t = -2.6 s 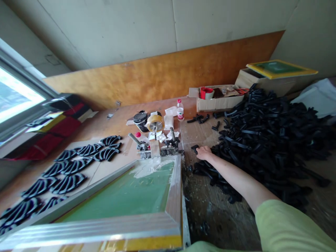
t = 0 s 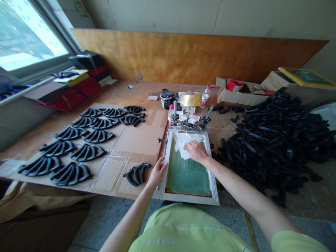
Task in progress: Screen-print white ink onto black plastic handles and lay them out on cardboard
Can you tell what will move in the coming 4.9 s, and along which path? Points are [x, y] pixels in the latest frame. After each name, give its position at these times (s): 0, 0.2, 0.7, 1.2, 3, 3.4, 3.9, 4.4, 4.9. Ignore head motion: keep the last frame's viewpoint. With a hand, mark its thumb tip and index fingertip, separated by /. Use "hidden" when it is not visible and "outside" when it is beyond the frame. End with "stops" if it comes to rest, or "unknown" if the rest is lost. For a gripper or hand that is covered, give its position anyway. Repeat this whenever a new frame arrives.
screen-printing frame with green mesh: [189, 167] [189, 167] [190, 167] [202, 133] [194, 163] [189, 166] [189, 167] [195, 159] [198, 131]
small ink-stained squeegee: [187, 146] [190, 155] [187, 146] [195, 126] [195, 126] [190, 139] [188, 153] [191, 121] [191, 121]
black plastic handle: hidden hidden hidden [192, 153] [128, 183] stops
left hand: [167, 163]/[166, 158] [167, 164]/[166, 158] [167, 163]/[165, 156] [162, 131]/[165, 128] [160, 148]/[167, 148] [168, 163]/[166, 157] [168, 163]/[166, 159] [160, 145]/[166, 145] [175, 155]/[178, 156]
right hand: [192, 149]/[189, 149] [194, 156]/[191, 157] [189, 149]/[186, 145] [204, 146]/[204, 143] unknown

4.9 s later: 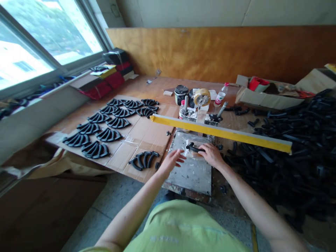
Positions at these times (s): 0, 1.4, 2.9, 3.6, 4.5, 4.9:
bunch of black plastic handles: [146, 159] [120, 151] [125, 111] [142, 116] stops
black plastic handle: [134, 165] [124, 156] [124, 114] hidden hidden hidden
black plastic handle: [194, 148] [124, 161] [125, 119] hidden hidden hidden
left hand: [179, 147]/[183, 149] [136, 162]/[136, 161] [141, 123]/[140, 121] [145, 141]/[142, 135] [167, 146]/[165, 142] [167, 134]/[167, 132]
right hand: [198, 153]/[197, 152] [145, 162]/[147, 158] [141, 124]/[142, 122] [210, 153]/[206, 152] [201, 147]/[203, 149] [200, 149]/[202, 143]

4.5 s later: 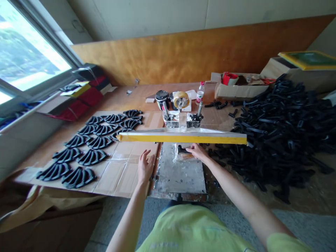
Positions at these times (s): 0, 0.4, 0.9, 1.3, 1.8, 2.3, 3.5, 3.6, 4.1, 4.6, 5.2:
screen-printing frame with green mesh: [183, 136] [183, 136] [182, 140] [183, 166] [183, 165] [183, 166] [182, 134] [182, 134] [186, 134] [187, 162] [185, 164]
small ink-stained squeegee: [183, 120] [183, 120] [183, 120] [181, 130] [183, 152] [178, 133] [178, 124] [178, 124] [178, 124] [178, 124] [175, 150]
black plastic handle: [184, 149] [181, 151] hidden hidden hidden hidden [141, 167] [141, 170] hidden hidden [133, 169]
black plastic handle: hidden hidden hidden hidden hidden hidden [216, 151] [213, 149] [181, 153] hidden hidden
left hand: [153, 156]/[151, 152] [149, 144]/[150, 142] [142, 137]/[151, 133] [160, 160]/[158, 154] [160, 161]/[160, 156] [157, 158]/[157, 152] [145, 168]/[139, 176] [144, 164]/[139, 172] [147, 132]/[151, 131] [149, 149]/[156, 149] [160, 160]/[161, 155]
right hand: [187, 148]/[190, 150] [186, 150]/[188, 145] [188, 153]/[186, 147] [182, 135]/[180, 127] [184, 153]/[183, 155] [179, 137]/[175, 128] [221, 151]/[216, 150] [215, 149]/[212, 146] [184, 155]/[180, 152] [203, 138]/[200, 135] [184, 150]/[182, 152]

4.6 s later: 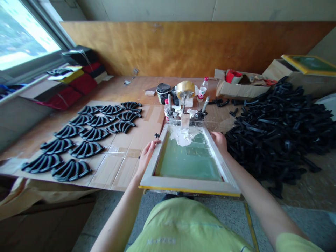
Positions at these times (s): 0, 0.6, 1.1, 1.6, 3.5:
screen-printing frame with green mesh: [188, 157] [185, 159] [186, 160] [194, 137] [187, 158]
small ink-stained squeegee: [185, 121] [182, 145] [182, 148] [185, 119] [185, 119]
left hand: [155, 143]/[160, 143] [163, 154]/[162, 150] [163, 154]/[163, 149] [151, 126]/[158, 126] [151, 146]/[160, 145]
right hand: [208, 134]/[205, 131] [188, 145]/[185, 147] [186, 150]/[182, 150] [209, 127]/[207, 127] unknown

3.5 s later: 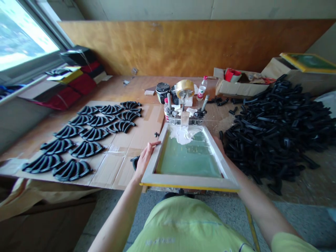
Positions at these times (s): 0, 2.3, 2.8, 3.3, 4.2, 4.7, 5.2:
screen-printing frame with green mesh: [187, 155] [192, 127] [192, 127] [189, 153] [185, 158] [187, 156] [193, 127]
small ink-stained squeegee: [185, 119] [185, 119] [185, 119] [185, 119] [179, 142] [184, 119] [186, 115]
black plastic handle: hidden [213, 156] [189, 145] hidden hidden hidden [184, 143]
left hand: [152, 144]/[160, 143] [132, 163]/[136, 171] unknown

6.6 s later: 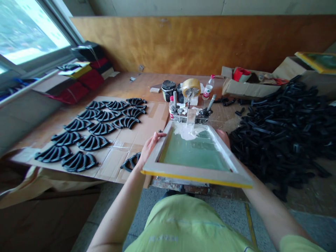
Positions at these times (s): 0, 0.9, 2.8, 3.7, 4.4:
screen-printing frame with green mesh: [193, 150] [189, 157] [210, 129] stops
small ink-stained squeegee: [191, 117] [185, 143] [189, 113] stops
black plastic handle: [138, 157] [138, 157] [138, 157] [120, 150] [104, 124]
black plastic handle: [134, 160] [134, 160] [134, 160] [117, 153] [103, 126]
black plastic handle: [130, 163] [130, 163] [130, 163] [111, 155] [98, 127]
black plastic handle: [125, 167] [125, 167] [125, 167] [118, 160] [106, 133]
black plastic handle: hidden hidden [120, 172] [117, 165] [107, 138]
black plastic handle: hidden hidden [206, 136] [192, 144] [192, 144]
left hand: [159, 135]/[166, 136] [166, 153]/[166, 150] [124, 170]/[128, 178] [139, 166]/[136, 163] [122, 143]/[122, 139]
right hand: [210, 134]/[207, 130] [190, 145]/[187, 146] [208, 140]/[204, 137] [140, 165]/[139, 164] [122, 142]/[125, 139]

